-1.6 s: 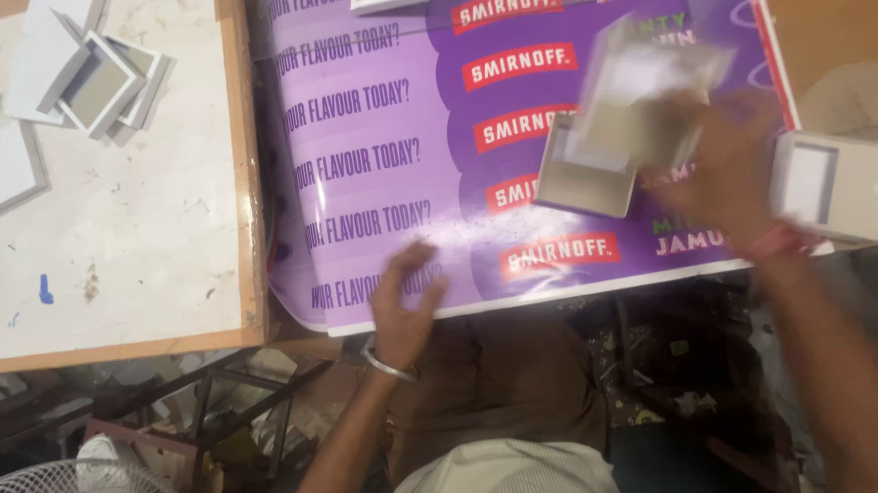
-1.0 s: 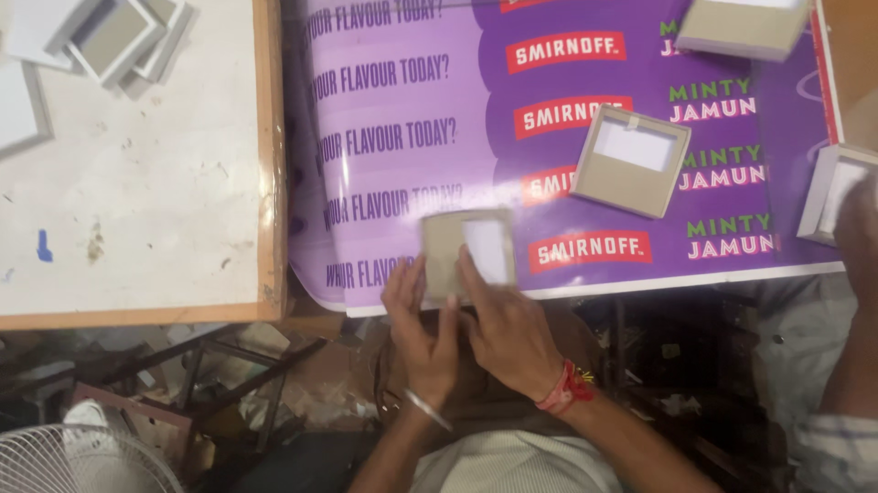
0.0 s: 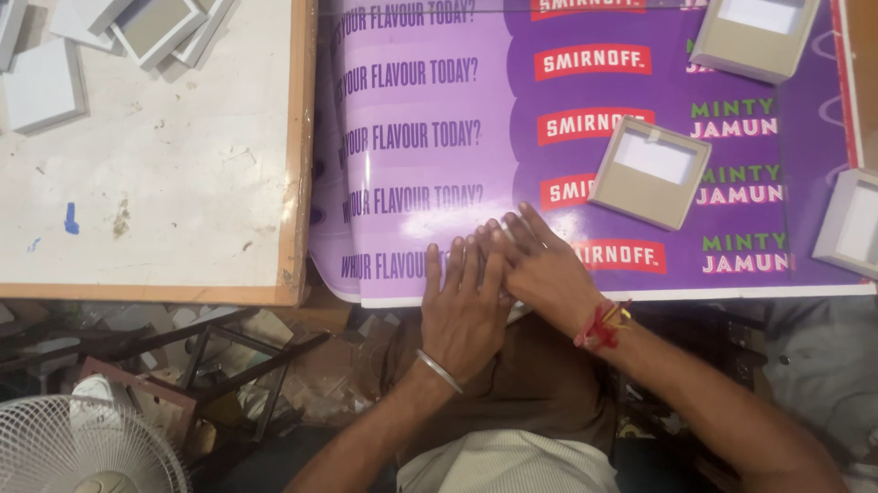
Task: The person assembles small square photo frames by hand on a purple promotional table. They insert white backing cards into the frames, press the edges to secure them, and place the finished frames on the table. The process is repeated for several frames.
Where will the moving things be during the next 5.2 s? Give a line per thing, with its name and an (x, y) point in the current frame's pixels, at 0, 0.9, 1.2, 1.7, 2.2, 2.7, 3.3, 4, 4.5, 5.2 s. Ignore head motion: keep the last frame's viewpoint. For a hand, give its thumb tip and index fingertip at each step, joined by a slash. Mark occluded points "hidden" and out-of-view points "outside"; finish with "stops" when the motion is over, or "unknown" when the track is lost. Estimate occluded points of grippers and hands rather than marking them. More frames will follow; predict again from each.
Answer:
small square cardboard frame: (497, 271) (494, 278) (496, 265) (499, 280) (495, 283) (500, 283) (506, 287) (506, 289) (502, 272) (498, 263)
left hand: (505, 297)/(492, 246) (479, 312)/(444, 286) (448, 254)/(428, 219) (494, 304)/(500, 249) (509, 327)/(488, 249) (479, 281)/(461, 237) (516, 316)/(507, 258) (455, 287)/(442, 246) (457, 310)/(432, 275) (488, 251)/(470, 193)
right hand: (509, 278)/(488, 234) (497, 287)/(505, 219) (538, 316)/(517, 262) (519, 293)/(471, 245) (509, 308)/(478, 252) (509, 378)/(516, 249) (532, 334)/(510, 244) (534, 339)/(512, 244) (508, 330)/(516, 238) (502, 346)/(512, 276)

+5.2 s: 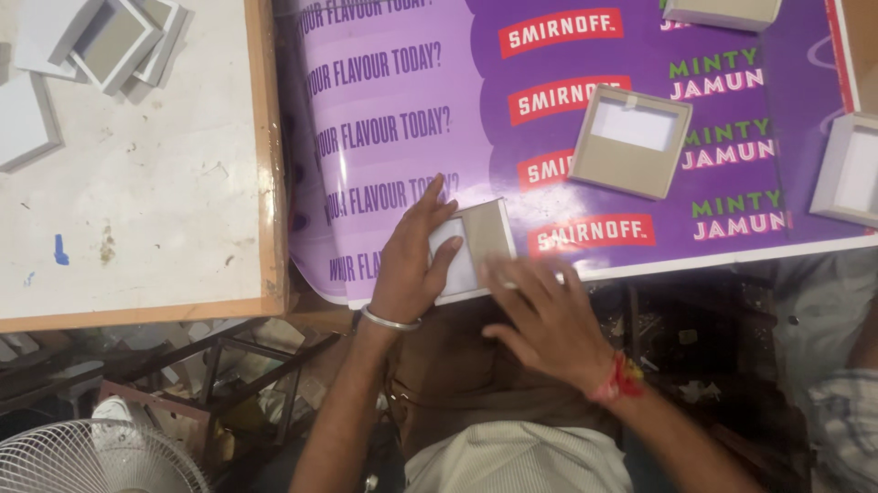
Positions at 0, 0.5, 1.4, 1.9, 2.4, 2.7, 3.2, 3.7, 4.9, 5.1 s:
small square cardboard frame: (851, 170) (851, 170) (851, 170) (851, 170) (851, 170) (851, 170) (851, 170) (851, 170) (803, 142) (524, 231)
left hand: (458, 240)/(434, 182) (494, 276)/(455, 212) (422, 221)/(411, 188) (423, 232)/(419, 203) (434, 268)/(413, 217) (442, 263)/(421, 202) (440, 286)/(427, 217) (461, 306)/(486, 219) (496, 234)/(484, 200) (412, 224)/(403, 205)
right hand: (482, 335)/(486, 264) (487, 299)/(473, 216) (494, 216)/(493, 182) (498, 203)/(482, 173) (508, 211)/(499, 195) (475, 259)/(480, 204) (479, 254)/(479, 210) (494, 247)/(498, 200) (728, 219)/(767, 198) (524, 275)/(510, 254)

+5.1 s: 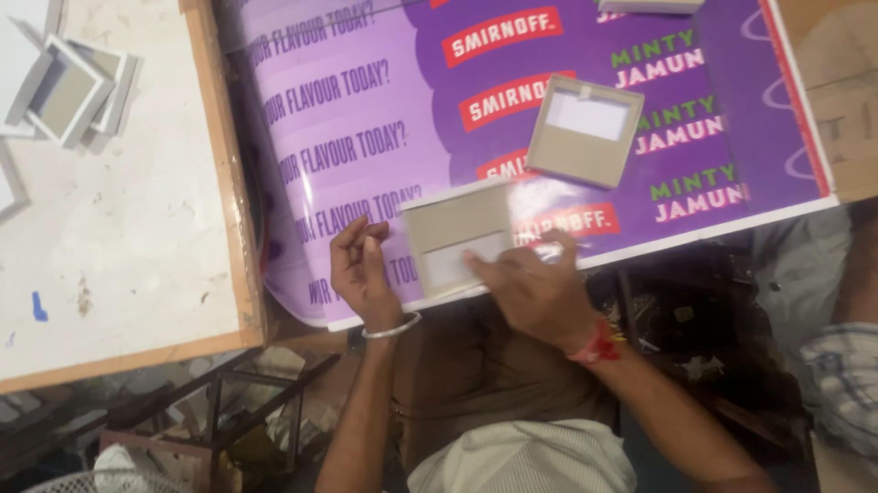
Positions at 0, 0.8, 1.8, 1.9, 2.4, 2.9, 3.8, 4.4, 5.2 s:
small square cardboard frame: (462, 240) (430, 257) (431, 244) (436, 246) (443, 258) (430, 264) (440, 260) (437, 261) (445, 269)
left hand: (372, 237)/(363, 218) (485, 310)/(428, 229) (432, 265)/(376, 234) (420, 247)/(370, 206) (445, 262)/(424, 216) (443, 267)/(414, 219) (501, 308)/(442, 221) (406, 240)/(387, 202) (471, 320)/(385, 247)
right hand: (489, 274)/(470, 256) (458, 291)/(396, 226) (483, 304)/(462, 249) (485, 305)/(450, 260) (472, 282)/(436, 220) (462, 301)/(433, 222) (453, 272)/(452, 207) (434, 260)/(439, 194) (438, 251)/(442, 184)

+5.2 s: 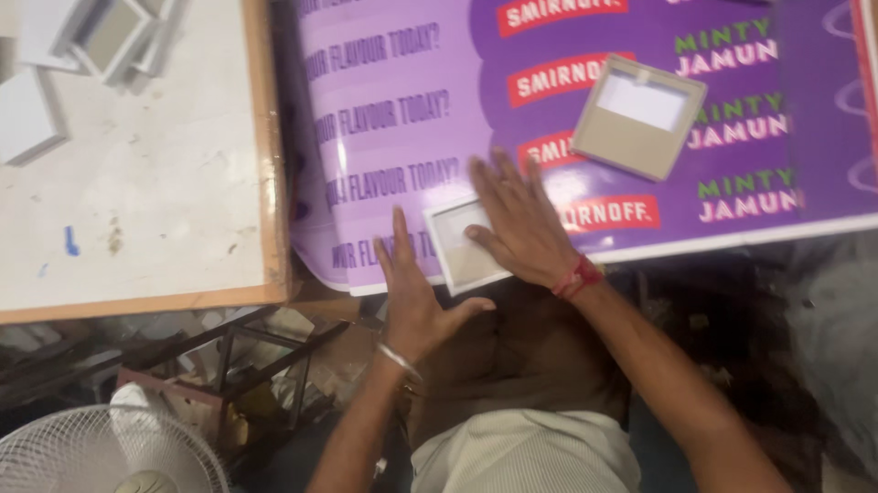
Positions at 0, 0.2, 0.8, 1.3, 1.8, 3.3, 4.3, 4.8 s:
small square cardboard frame: (472, 244) (487, 257) hidden hidden hidden hidden hidden hidden
small square cardboard frame: (638, 118) (638, 118) (614, 142) (510, 210) (518, 212) (519, 230) (516, 220) (513, 210)
left hand: (490, 300)/(412, 217) (483, 309)/(479, 208) (523, 272)/(478, 190) (459, 227)/(427, 190) (559, 260)/(516, 176) (481, 281)/(479, 242) (522, 305)/(463, 240) (541, 252)/(513, 163)
right hand: (464, 229)/(475, 161) (486, 241)/(493, 174) (627, 135)/(655, 92) (514, 274)/(573, 212) (519, 242)/(551, 179) (565, 278)/(566, 243) (529, 233)/(557, 173) (508, 279)/(531, 172)

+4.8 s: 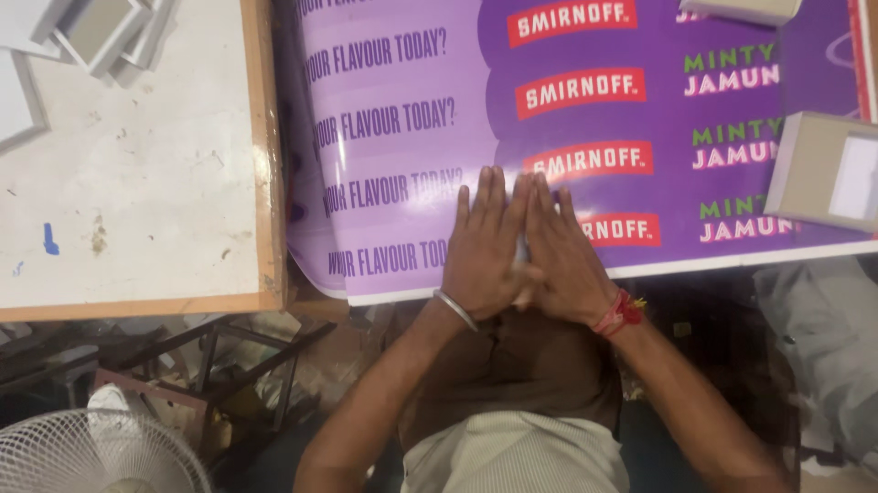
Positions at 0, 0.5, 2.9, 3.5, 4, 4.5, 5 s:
small square cardboard frame: (521, 236) (518, 251) (458, 0) stops
small square cardboard frame: (742, 10) (742, 10) (709, 28) (533, 252) (568, 265) (566, 268) (560, 274)
left hand: (544, 273)/(517, 180) (466, 244)/(455, 235) (517, 344)/(534, 240) (495, 277)/(453, 220) (557, 327)/(504, 242) (583, 312)/(555, 225) (491, 280)/(488, 271)
right hand: (511, 299)/(535, 190) (496, 321)/(515, 214) (627, 75)/(674, 28) (555, 291)/(514, 265) (589, 280)/(623, 232) (565, 283)/(624, 230) (605, 272)/(604, 242)

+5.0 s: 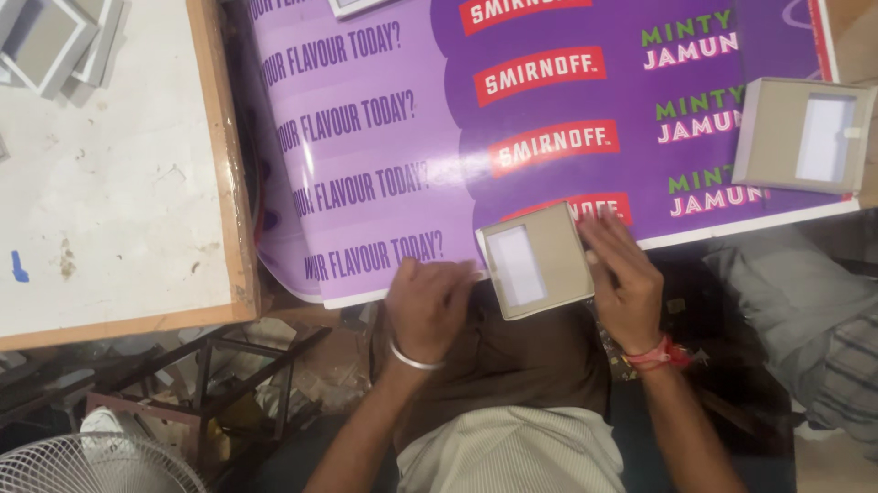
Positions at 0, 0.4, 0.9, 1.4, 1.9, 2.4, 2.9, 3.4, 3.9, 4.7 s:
small square cardboard frame: (538, 260) (532, 257) (526, 253) (521, 253) (515, 252) (507, 271) (481, 237) (481, 234) (480, 231) (476, 227)
left hand: (474, 270)/(469, 262) (508, 272)/(496, 267) (483, 235)/(464, 248) (505, 286)/(480, 302) (495, 280)/(474, 219) (501, 276)/(471, 221) (479, 227)/(484, 166) (478, 227)/(488, 175) (474, 238)/(485, 185) (522, 276)/(510, 263)
right hand: (590, 252)/(587, 221) (542, 286)/(569, 221) (504, 298)/(566, 217) (526, 277)/(561, 216) (477, 279)/(495, 216) (496, 266)/(528, 205) (535, 255)/(531, 236) (515, 273)/(537, 238) (511, 247)/(534, 218) (511, 242)/(534, 229)

